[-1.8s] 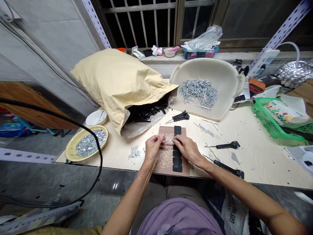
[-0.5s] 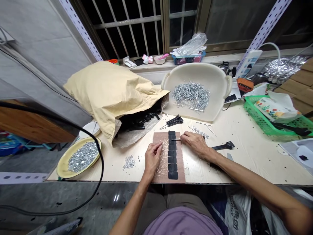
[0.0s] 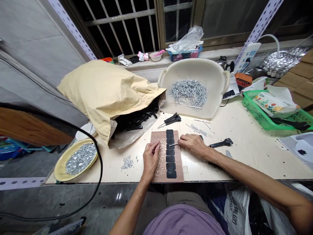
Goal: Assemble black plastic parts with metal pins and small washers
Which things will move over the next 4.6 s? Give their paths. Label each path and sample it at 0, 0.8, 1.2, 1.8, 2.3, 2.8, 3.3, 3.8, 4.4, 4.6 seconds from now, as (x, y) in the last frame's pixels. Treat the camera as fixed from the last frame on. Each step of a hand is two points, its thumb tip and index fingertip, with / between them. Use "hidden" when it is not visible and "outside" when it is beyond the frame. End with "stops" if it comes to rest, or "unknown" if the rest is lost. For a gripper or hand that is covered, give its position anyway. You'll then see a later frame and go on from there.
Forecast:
black plastic part with pin: (188, 142) (188, 133) (186, 136) (189, 151) (213, 156) stops
black plastic part with pin: (171, 118) (171, 118) (171, 118) (171, 118) (171, 118) (169, 121) (171, 118) (160, 149) (168, 152) (168, 152)
left hand: (159, 146)/(160, 141) (159, 146)/(160, 141) (158, 146)/(159, 141) (157, 146)/(157, 140) (132, 158)/(134, 153) (135, 161)/(137, 158) (134, 157)/(136, 158) (145, 146)/(146, 147) (151, 149)/(153, 146) (153, 149)/(154, 147)
right hand: (181, 141)/(182, 143) (183, 139)/(181, 140) (180, 138)/(179, 139) (183, 150)/(182, 151) (176, 127)/(171, 124) (164, 125)/(163, 124) (164, 120)/(164, 120) (155, 151)/(146, 146) (161, 152)/(158, 152) (162, 151)/(160, 152)

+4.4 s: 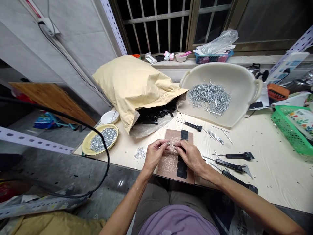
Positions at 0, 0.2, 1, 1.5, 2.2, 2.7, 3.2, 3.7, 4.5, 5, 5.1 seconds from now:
black plastic part with pin: (183, 149) (183, 150) (185, 150) (185, 150) (189, 150) (197, 146) (202, 151) (203, 133) (203, 153) (224, 170) (224, 170)
left hand: (169, 143)/(169, 141) (170, 144)/(170, 143) (171, 145)/(170, 144) (170, 144)/(170, 144) (169, 143)/(169, 143) (166, 138)/(171, 137) (167, 142)/(169, 139) (167, 143)/(168, 139) (168, 143)/(169, 140) (152, 144)/(154, 139) (143, 147)/(145, 142)
right hand: (177, 148)/(174, 148) (177, 148)/(175, 149) (177, 149)/(175, 148) (175, 149)/(176, 148) (178, 146)/(179, 148) (187, 142)/(186, 144) (191, 147)/(192, 150) (193, 140)/(193, 144) (193, 154)/(193, 156) (198, 134)/(197, 133) (190, 126)/(189, 123)

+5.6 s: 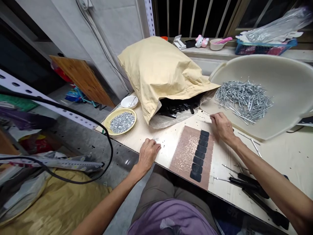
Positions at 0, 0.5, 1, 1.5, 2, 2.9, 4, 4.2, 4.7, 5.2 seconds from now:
black plastic part with pin: (219, 124) (204, 145) (185, 150) (189, 152) (198, 157) (196, 156) (210, 156) (212, 157) (223, 152) (222, 150)
left hand: (160, 147)/(161, 147) (160, 143)/(159, 144) (169, 139)/(169, 141) (174, 143)/(175, 139) (180, 145)/(180, 143) (182, 147)/(182, 145) (195, 144)/(196, 143) (199, 146)/(197, 144) (196, 142)/(199, 140) (199, 145)/(201, 139)
right hand: (211, 119)/(209, 117) (196, 142)/(191, 137) (179, 149)/(173, 143) (183, 150)/(177, 144) (188, 151)/(185, 151) (188, 151)/(186, 151) (205, 154)/(202, 151) (207, 155)/(203, 152) (219, 149)/(217, 148) (217, 144)/(215, 144)

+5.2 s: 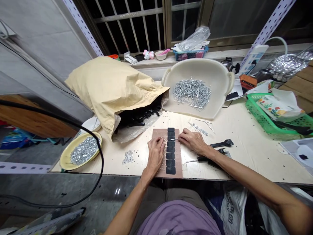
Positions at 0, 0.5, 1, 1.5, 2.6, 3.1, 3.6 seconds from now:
black plastic part with pin: (220, 151) (220, 151) (220, 151) hidden (213, 149) hidden hidden
black plastic part with pin: (204, 159) (204, 159) (204, 159) (204, 159) (212, 155) hidden hidden
black plastic part with pin: (187, 140) (186, 135) (187, 154) (185, 135) hidden hidden hidden
black plastic part with pin: (222, 144) (222, 144) (222, 144) (222, 144) (228, 142) hidden hidden
left hand: (165, 144)/(166, 138) (162, 143)/(162, 135) stops
right hand: (180, 137)/(180, 137) (180, 139)/(181, 141) (179, 146)/(180, 149) (177, 137)/(178, 140) (202, 156)/(203, 144) unknown

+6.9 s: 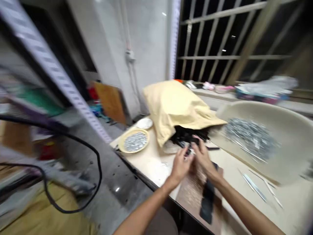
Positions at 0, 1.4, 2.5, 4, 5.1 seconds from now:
bunch of black plastic parts: (189, 151) (182, 154) (184, 148) (208, 160) (226, 178)
metal pin: hidden hidden hidden (255, 207) (241, 170)
left hand: (194, 158)/(193, 151) (188, 150)/(187, 149) (190, 156)/(188, 152) (223, 172)/(218, 162) (235, 189)/(234, 180)
right hand: (183, 147)/(182, 140) (202, 147)/(199, 148) (196, 144)/(192, 145) (270, 225)/(267, 226) (285, 183)/(273, 177)

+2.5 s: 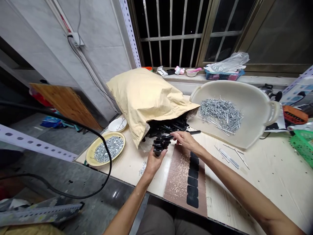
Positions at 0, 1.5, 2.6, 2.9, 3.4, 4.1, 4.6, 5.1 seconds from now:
bunch of black plastic parts: (161, 144) (185, 150) (204, 162) (203, 162) (215, 151) (209, 149) (181, 132) (198, 143)
metal pin: hidden (229, 177) (215, 150) hidden hidden hidden hidden hidden
metal pin: hidden (245, 156) (244, 155) (244, 154) (244, 142) hidden hidden hidden
metal pin: hidden (241, 148) (241, 148) (241, 148) (237, 146) (233, 143) (239, 145) (240, 145)
left hand: (168, 151)/(166, 146) (200, 159)/(195, 149) (212, 171)/(210, 163) (206, 165)/(208, 159) (216, 156)/(221, 146) (208, 149)/(210, 149) (195, 142)/(191, 135) (211, 154)/(205, 149)
right hand: (173, 136)/(170, 137) (241, 188)/(239, 190) (248, 152)/(240, 148) (246, 156)/(244, 158) (247, 140)/(250, 125) (239, 144)/(236, 147) (245, 147)/(248, 148) (246, 148)/(244, 148)

